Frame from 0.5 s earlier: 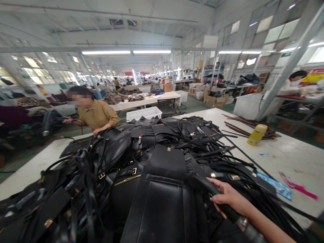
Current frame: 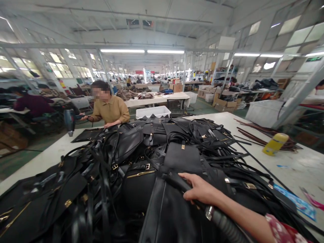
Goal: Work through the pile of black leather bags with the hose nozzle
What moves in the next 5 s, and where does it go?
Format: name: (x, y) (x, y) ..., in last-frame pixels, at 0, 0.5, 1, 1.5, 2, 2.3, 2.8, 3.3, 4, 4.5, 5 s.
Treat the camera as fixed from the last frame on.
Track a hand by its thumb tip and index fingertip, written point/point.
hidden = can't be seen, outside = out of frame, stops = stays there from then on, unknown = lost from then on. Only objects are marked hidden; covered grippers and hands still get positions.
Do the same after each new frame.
black hose nozzle: (181, 184) (182, 169) (190, 185) (184, 183) (193, 189) (193, 189) (203, 189) (196, 191) (197, 188) (188, 179) (196, 179)
black leather bag with gold zipper: hidden (169, 207) (177, 202) (179, 202) (182, 208) (182, 209) (183, 205) (184, 211) (188, 213) (185, 211) (190, 210)
right hand: (186, 198)/(176, 175) (184, 183)/(181, 160) (199, 205)/(187, 176) (194, 201)/(182, 173) (209, 213)/(190, 179) (208, 213)/(189, 179) (219, 215)/(201, 178) (214, 217)/(194, 181) (213, 214)/(194, 177) (201, 207)/(186, 172) (211, 206)/(196, 169)

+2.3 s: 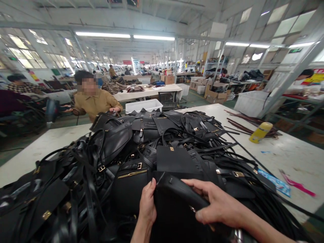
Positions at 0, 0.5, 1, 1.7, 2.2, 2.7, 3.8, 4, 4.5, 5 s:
black hose nozzle: (183, 193) (195, 192) (187, 196) (188, 192) (178, 184) (187, 183) outside outside (209, 218) (280, 241)
black leather bag with gold zipper: (173, 213) (175, 207) (177, 219) (183, 223) (178, 223) (194, 226) (189, 205) (195, 213) (199, 233) outside
left hand: (157, 179)/(161, 177) (156, 180)/(159, 179) (158, 184)/(161, 180) (164, 187)/(166, 183) (165, 193)/(159, 177) (172, 189)/(172, 185) outside/(159, 241) outside outside (218, 241)/(219, 241)
right hand: (200, 220)/(180, 181) (212, 221)/(192, 180) (207, 225)/(185, 183) (205, 222)/(185, 180) (193, 216)/(176, 175) (203, 214)/(187, 171) outside/(208, 235) outside outside/(203, 200) outside/(269, 222)

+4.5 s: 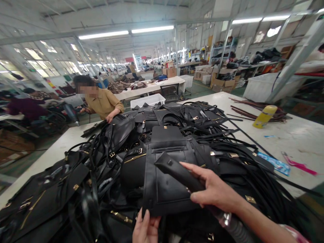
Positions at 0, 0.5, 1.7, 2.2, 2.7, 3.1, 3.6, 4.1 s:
black hose nozzle: (181, 175) (242, 194) (226, 169) (220, 165) (214, 165) (221, 166) (231, 166) (222, 173)
black leather bag with gold zipper: (167, 179) (195, 174) (165, 142) (133, 147) (94, 153) stops
black leather bag with gold zipper: (133, 170) (133, 170) (133, 170) (133, 170) (150, 165) (152, 156) (162, 155) (163, 159)
left hand: (153, 212)/(149, 205) (197, 199)/(199, 200) (152, 160)/(150, 155) unknown
right hand: (194, 202)/(179, 165) (268, 228)/(238, 184) (244, 195)/(224, 163) (233, 185)/(219, 159) (226, 186)/(212, 160) (233, 186)/(221, 160) (240, 184)/(232, 163) (242, 199)/(221, 170)

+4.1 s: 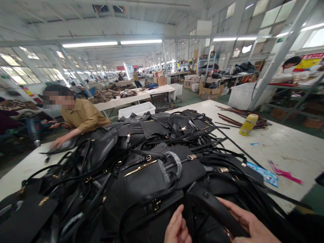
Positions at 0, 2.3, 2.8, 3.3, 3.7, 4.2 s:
black hose nozzle: (213, 206) (177, 164) (173, 158) (159, 169) (125, 218) (116, 214)
black leather bag with gold zipper: (149, 182) hidden hidden (142, 200) (145, 194) (145, 189)
right hand: outside/(212, 202) (178, 170)/(171, 158) (171, 165)/(168, 148) (161, 180)/(158, 159) (139, 235)/(129, 206) (117, 217)/(118, 199)

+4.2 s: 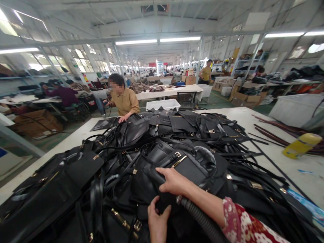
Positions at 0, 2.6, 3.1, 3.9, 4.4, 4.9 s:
black hose nozzle: (156, 178) hidden (269, 206) (187, 186) (187, 162) (217, 165)
black leather bag with gold zipper: (177, 169) hidden (190, 183) (193, 176) (186, 190) (189, 184)

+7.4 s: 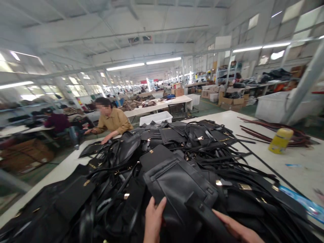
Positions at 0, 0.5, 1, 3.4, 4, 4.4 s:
black hose nozzle: hidden (231, 198) (211, 187) (161, 208) (160, 203) (164, 196)
black leather bag with gold zipper: (177, 189) (127, 151) (52, 192) stops
black leather bag with gold clasp: hidden (158, 202) (158, 202) (180, 196) (182, 191) hidden
left hand: (168, 197)/(165, 194) (104, 140)/(102, 149) (130, 189)/(128, 190) (154, 224)/(154, 223) (155, 215)/(152, 206) unknown

